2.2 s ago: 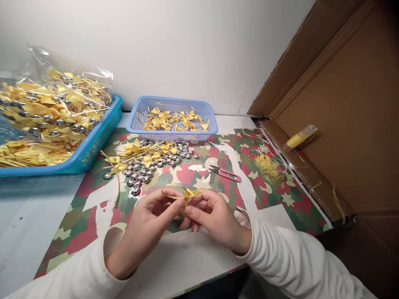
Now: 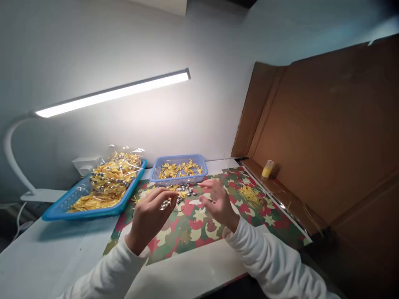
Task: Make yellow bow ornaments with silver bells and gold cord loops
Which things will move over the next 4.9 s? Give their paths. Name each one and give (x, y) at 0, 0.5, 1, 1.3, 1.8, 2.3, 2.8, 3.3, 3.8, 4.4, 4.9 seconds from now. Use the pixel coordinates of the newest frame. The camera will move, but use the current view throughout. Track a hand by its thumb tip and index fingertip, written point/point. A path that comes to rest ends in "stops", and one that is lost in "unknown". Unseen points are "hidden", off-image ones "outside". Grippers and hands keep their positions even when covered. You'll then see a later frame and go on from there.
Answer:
yellow ribbon bow: (166, 202) (167, 186) (168, 172) (173, 181) (181, 194) (187, 205) (191, 209) stops
thin gold cord: hidden (172, 163) (181, 167) (186, 163) (244, 155) (235, 159) (202, 164) hidden hidden hidden hidden
left hand: (176, 197)/(177, 199) (169, 163)/(168, 167) (183, 167)/(181, 171) (182, 171)/(180, 175) (184, 188)/(181, 192) (183, 198)/(190, 197) (189, 167)/(187, 180) (201, 180)/(206, 189) (185, 170)/(184, 178) (192, 178)/(188, 191) (183, 179)/(165, 193)
right hand: (202, 195)/(199, 187) (200, 163)/(197, 159) (180, 166)/(181, 167) (200, 150)/(199, 153) (274, 134)/(274, 140) (255, 136)/(255, 138) (211, 152)/(213, 153) (191, 169)/(192, 169) (190, 171)/(184, 169) (187, 176)/(184, 180) (186, 177)/(181, 181)

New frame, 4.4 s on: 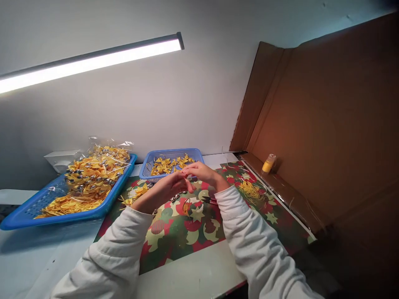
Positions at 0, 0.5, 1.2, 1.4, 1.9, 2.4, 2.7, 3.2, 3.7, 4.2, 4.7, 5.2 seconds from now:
yellow ribbon bow: (186, 207) (186, 207) (186, 207) (186, 207) (177, 212) (174, 217) (179, 222) (181, 222) (187, 224) (187, 228) (194, 226) (195, 224)
thin gold cord: hidden hidden hidden hidden (203, 175) (210, 179) (210, 187) (212, 191) (212, 189) (212, 190) (210, 198) (218, 191)
left hand: (187, 176)/(184, 190) (177, 177)/(155, 195) (186, 180)/(191, 187) (186, 196)/(191, 179) (169, 215)/(181, 207) (171, 215)/(175, 214) (174, 221)/(180, 225) (178, 223)/(175, 229) (183, 226)/(178, 233) (189, 238)/(186, 235) (190, 253)/(202, 229) (190, 253)/(200, 234)
right hand: (182, 173)/(179, 178) (181, 174)/(175, 179) (191, 169)/(192, 168) (195, 166)/(197, 166) (212, 168)/(215, 170) (224, 170)/(227, 174) (226, 173)/(230, 176) (226, 174)/(230, 177) (226, 169)/(230, 173) (224, 170)/(228, 174) (224, 171)/(228, 174) (238, 167)/(239, 170)

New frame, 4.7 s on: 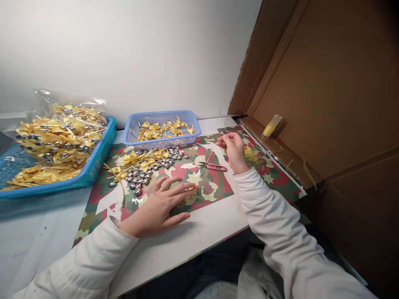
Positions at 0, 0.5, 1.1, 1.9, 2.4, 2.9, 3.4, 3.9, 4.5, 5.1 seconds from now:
thin gold cord: (206, 163) (215, 156) (221, 149) (194, 166) hidden hidden hidden hidden hidden hidden
left hand: (187, 212)/(198, 192) (187, 213)/(196, 196) (187, 184)/(192, 174) (199, 150)/(195, 163) (181, 140)/(178, 158) (150, 178)/(147, 187) (184, 188)/(184, 185) (185, 184)/(182, 188) (191, 193)/(187, 196) (187, 191)/(181, 194)
right hand: (222, 134)/(226, 137) (238, 129)/(239, 133) (243, 121)/(244, 127) (192, 182)/(193, 177) (191, 189)/(189, 188) (194, 193)/(191, 185) (193, 185)/(193, 181) (194, 183)/(196, 181) (197, 175)/(196, 178) (199, 177)/(195, 178)

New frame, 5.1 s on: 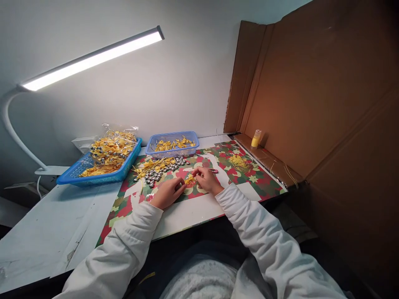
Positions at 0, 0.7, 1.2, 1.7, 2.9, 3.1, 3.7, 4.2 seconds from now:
yellow ribbon bow: (190, 180) (188, 181) (186, 182) (188, 182) (184, 189) (181, 194) stops
left hand: (186, 186)/(182, 189) (183, 181)/(181, 186) (186, 186)/(183, 192) (190, 187)/(184, 190) (181, 174)/(178, 176) (182, 175)/(179, 177) stops
right hand: (196, 176)/(193, 177) (192, 178)/(195, 177) (189, 178)/(188, 182) (193, 184)/(195, 183) (186, 170)/(186, 169) (188, 169)/(189, 167) (182, 177)/(182, 178) (183, 188)/(184, 185)

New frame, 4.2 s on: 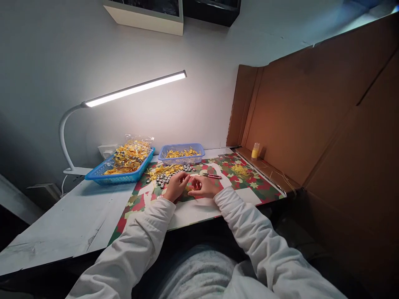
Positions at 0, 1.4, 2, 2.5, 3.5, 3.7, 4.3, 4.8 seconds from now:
yellow ribbon bow: (190, 189) (194, 179) (195, 181) (196, 180) (194, 180) (195, 180) (196, 180) (198, 178)
right hand: (190, 189)/(192, 186) (192, 177)/(192, 178) (192, 177)/(193, 178) (192, 176)/(192, 176) (191, 177)/(192, 177) (191, 178)/(192, 178) (190, 179)/(192, 179) (192, 177)/(192, 175)

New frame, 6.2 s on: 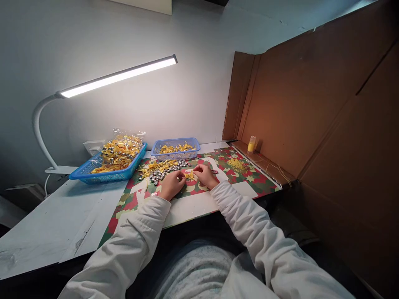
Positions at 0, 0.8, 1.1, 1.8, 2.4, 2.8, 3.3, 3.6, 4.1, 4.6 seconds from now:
right hand: (190, 169)/(191, 168) (187, 175)/(189, 174) (187, 175)/(189, 175) (186, 176)/(189, 176) (189, 175)/(188, 175) (186, 176)/(185, 176) (186, 177)/(185, 176) (186, 177)/(185, 177) (188, 174)/(186, 176) (188, 173)/(186, 174)

